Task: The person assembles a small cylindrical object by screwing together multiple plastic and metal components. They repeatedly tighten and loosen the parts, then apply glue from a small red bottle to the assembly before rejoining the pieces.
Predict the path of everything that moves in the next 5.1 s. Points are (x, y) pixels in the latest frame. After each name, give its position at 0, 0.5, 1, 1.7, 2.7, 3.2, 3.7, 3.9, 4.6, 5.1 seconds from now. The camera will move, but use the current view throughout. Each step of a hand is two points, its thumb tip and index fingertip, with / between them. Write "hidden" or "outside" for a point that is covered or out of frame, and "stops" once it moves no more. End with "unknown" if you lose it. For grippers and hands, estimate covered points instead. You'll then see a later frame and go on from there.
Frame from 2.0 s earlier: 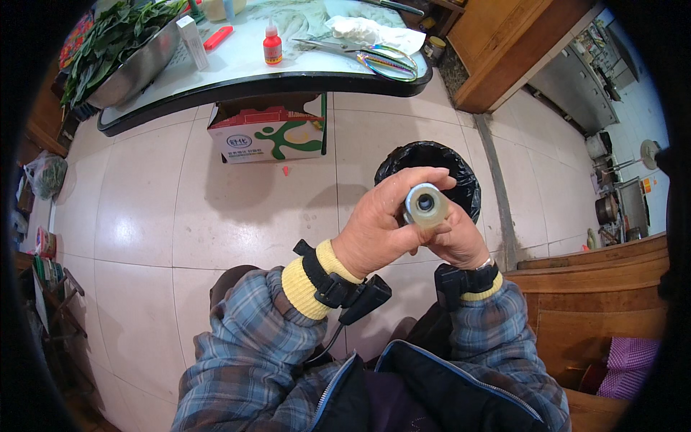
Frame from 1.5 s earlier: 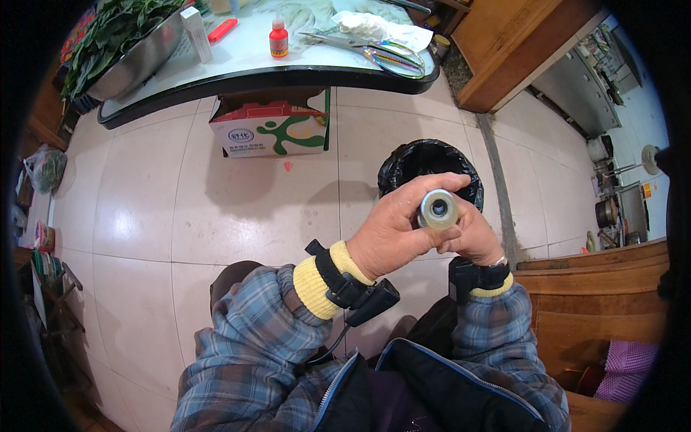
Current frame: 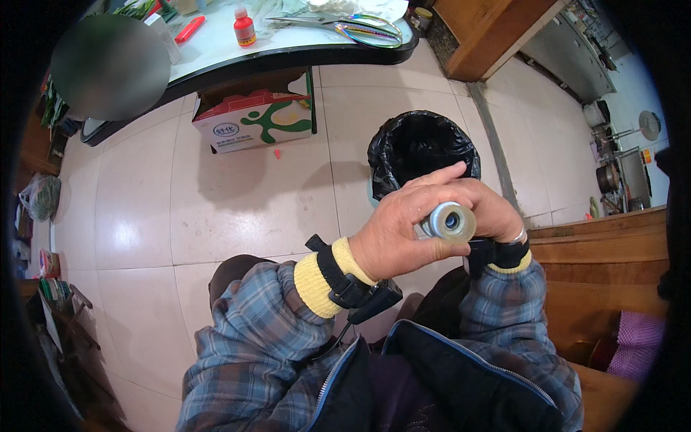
light blue cylindrical bottle with translucent top: (441, 221) (436, 212) (428, 208) (416, 169) (392, 166) (417, 200) (417, 203) (414, 196) (379, 158) (243, 121)
left hand: (459, 255)/(471, 205) (457, 247)/(464, 196) (451, 236)/(454, 194) (406, 155)/(408, 132) (410, 160)/(407, 139) (436, 207)/(437, 190) (436, 209)/(433, 194) (435, 205)/(431, 187) (395, 152)/(393, 140) (247, 97)/(253, 98)
right hand: (437, 243)/(420, 206) (431, 231)/(417, 197) (420, 230)/(410, 191) (409, 207)/(423, 165) (395, 207)/(397, 167) (391, 216)/(386, 185) (388, 221)/(385, 183) (388, 221)/(384, 183) (382, 203)/(377, 176) (358, 184)/(352, 178)

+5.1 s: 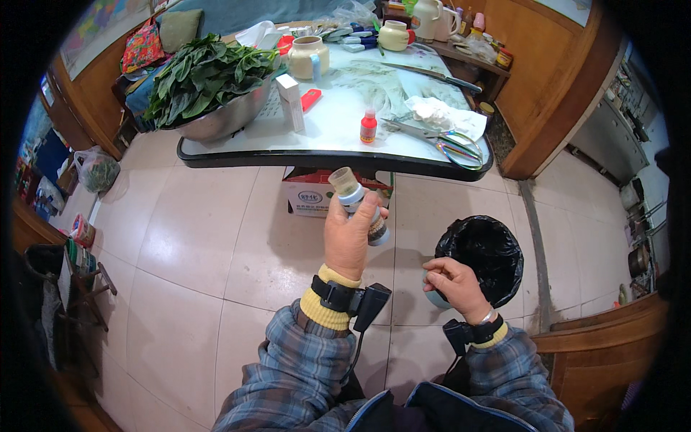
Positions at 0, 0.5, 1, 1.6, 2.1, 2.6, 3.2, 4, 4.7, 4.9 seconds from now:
light blue cylindrical bottle with translucent top: (360, 210) (387, 217) (467, 260) (489, 279) (495, 291) (495, 291) (493, 287) (498, 298) stops
left hand: (370, 193)/(368, 192) (369, 193)/(394, 188) (476, 263)/(475, 237) (489, 304)/(500, 260) (500, 317)/(515, 275) (500, 318)/(510, 278) (502, 309)/(507, 271) (504, 322)/(514, 285) stops
right hand: (430, 275)/(425, 269) (434, 272)/(429, 267) (463, 286)/(454, 255) (508, 268)/(475, 255) (503, 274)/(475, 265) (508, 280)/(484, 264) (500, 268)/(472, 272) (510, 276)/(477, 277) (512, 273)/(486, 278) (512, 282)/(484, 273)

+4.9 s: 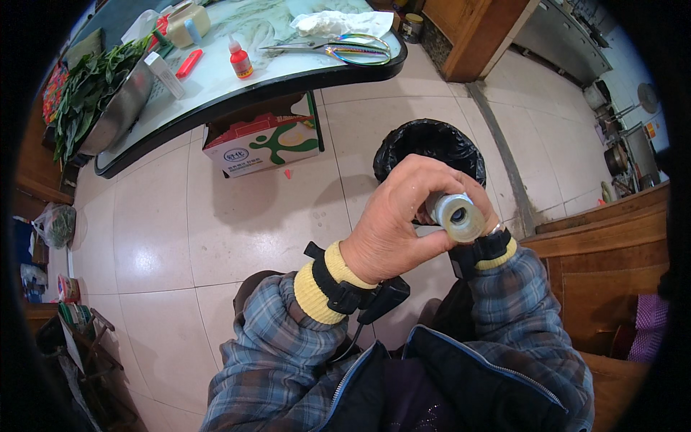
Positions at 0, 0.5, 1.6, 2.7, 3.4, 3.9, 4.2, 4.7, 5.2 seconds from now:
light blue cylindrical bottle with translucent top: (449, 211) (444, 205) (446, 210) (444, 199) (411, 193) (194, 155) (181, 169) (193, 174) (215, 177)
left hand: (464, 243)/(462, 191) (460, 234)/(454, 183) (461, 238)/(461, 190) (456, 227)/(454, 175) (439, 213)/(427, 160) (214, 130)/(205, 130) (187, 144)/(184, 144) (206, 153)/(201, 154) (241, 167)/(224, 156)
right hand: (460, 186)/(423, 181) (463, 193)/(420, 174) (447, 185)/(414, 180) (458, 177)/(424, 168) (423, 191)/(399, 180) (373, 196)/(369, 199) (340, 219)/(337, 215) (296, 195)/(295, 184) (296, 180)/(300, 180)

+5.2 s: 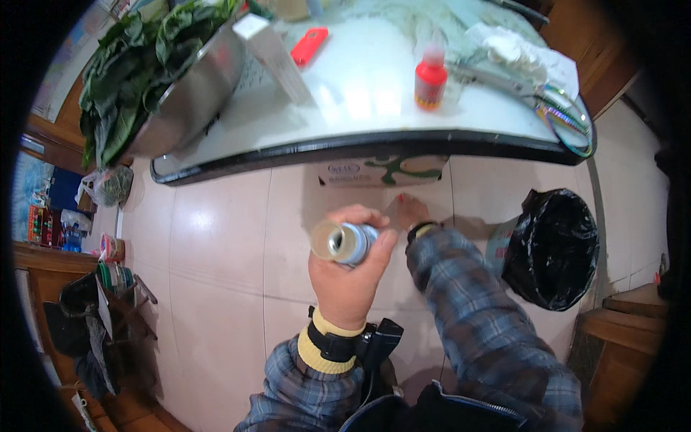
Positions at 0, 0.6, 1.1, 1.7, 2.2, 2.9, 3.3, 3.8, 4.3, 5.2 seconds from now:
light blue cylindrical bottle with translucent top: (350, 243) (403, 224) (400, 219) (396, 220) (517, 300) (531, 309) (532, 307) (530, 311) (533, 324) (528, 314)
small red glue bottle: (430, 83) (430, 83) (429, 75) (460, 72) (575, 304) (563, 311) (562, 312) (559, 318) (558, 335) (560, 319)
red pointed glue cap: (402, 199) (473, 233) (412, 107) (445, 116) (567, 400) (638, 353) (636, 356) hidden hidden (624, 382)
left hand: (391, 237)/(367, 215) (440, 219)/(416, 187) (447, 212)/(417, 187) (436, 209)/(414, 189) (540, 304)/(547, 261) (548, 323)/(548, 288) (548, 323)/(549, 287) (545, 330)/(548, 288) (541, 345)/(552, 304) (544, 330)/(549, 291)
right hand: (400, 202)/(403, 202) (465, 238)/(465, 217) (416, 109)/(408, 88) (442, 123)/(432, 98) (547, 337)/(551, 326) (616, 329)/(623, 317) (616, 328)/(621, 320) (606, 347)/(611, 342) (610, 352)/(614, 347) (610, 343)/(614, 339)

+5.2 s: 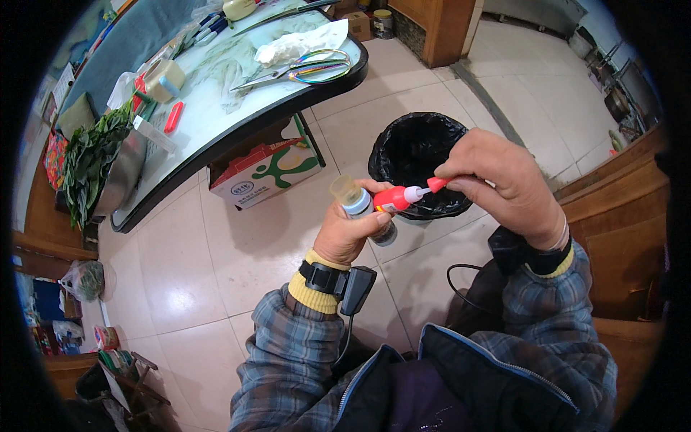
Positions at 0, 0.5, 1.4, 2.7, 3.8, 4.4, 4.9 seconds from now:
light blue cylindrical bottle with translucent top: (363, 211) (366, 208) (368, 208) stops
small red glue bottle: (393, 199) (397, 194) (402, 193) stops
red pointed glue cap: (436, 184) (429, 183) (437, 178) stops
left hand: (387, 216)/(380, 186) (389, 210)/(389, 189) (395, 209)/(393, 191) (398, 206)/(395, 186) (406, 211)/(402, 192) (405, 211)/(399, 192) (403, 214)/(396, 196)
right hand: (457, 184)/(445, 175) (446, 184)/(437, 174) (445, 176)/(441, 168) (433, 175)/(440, 176) (435, 177)/(443, 171) (434, 167)/(444, 172) (435, 176)/(440, 183)

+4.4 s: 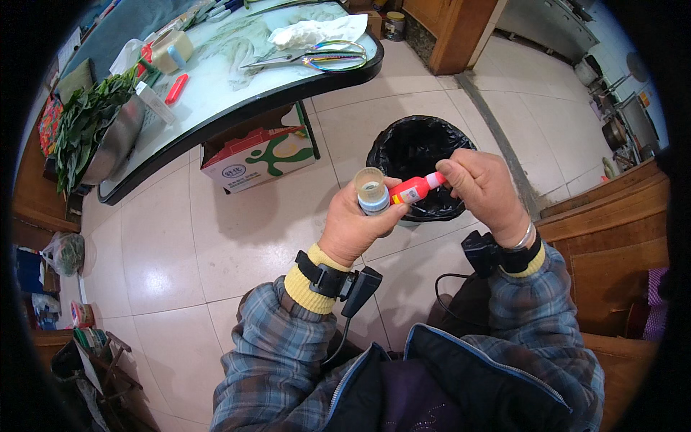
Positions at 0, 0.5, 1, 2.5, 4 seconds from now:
light blue cylindrical bottle with translucent top: (374, 199) (372, 199) (370, 199) (375, 196) (349, 188)
small red glue bottle: (410, 191) (408, 193) (406, 192) (408, 184) (377, 168)
red pointed glue cap: (442, 178) (444, 177) (443, 176) (433, 153) (387, 135)
left hand: (405, 208)/(399, 190) (402, 211)/(396, 193) (401, 207)/(395, 188) (407, 203)/(398, 183) (378, 185)/(369, 163)
right hand: (439, 169)/(446, 175) (439, 177)/(443, 185) (441, 177)/(438, 173) (429, 154)/(409, 145) (450, 153)/(438, 113)

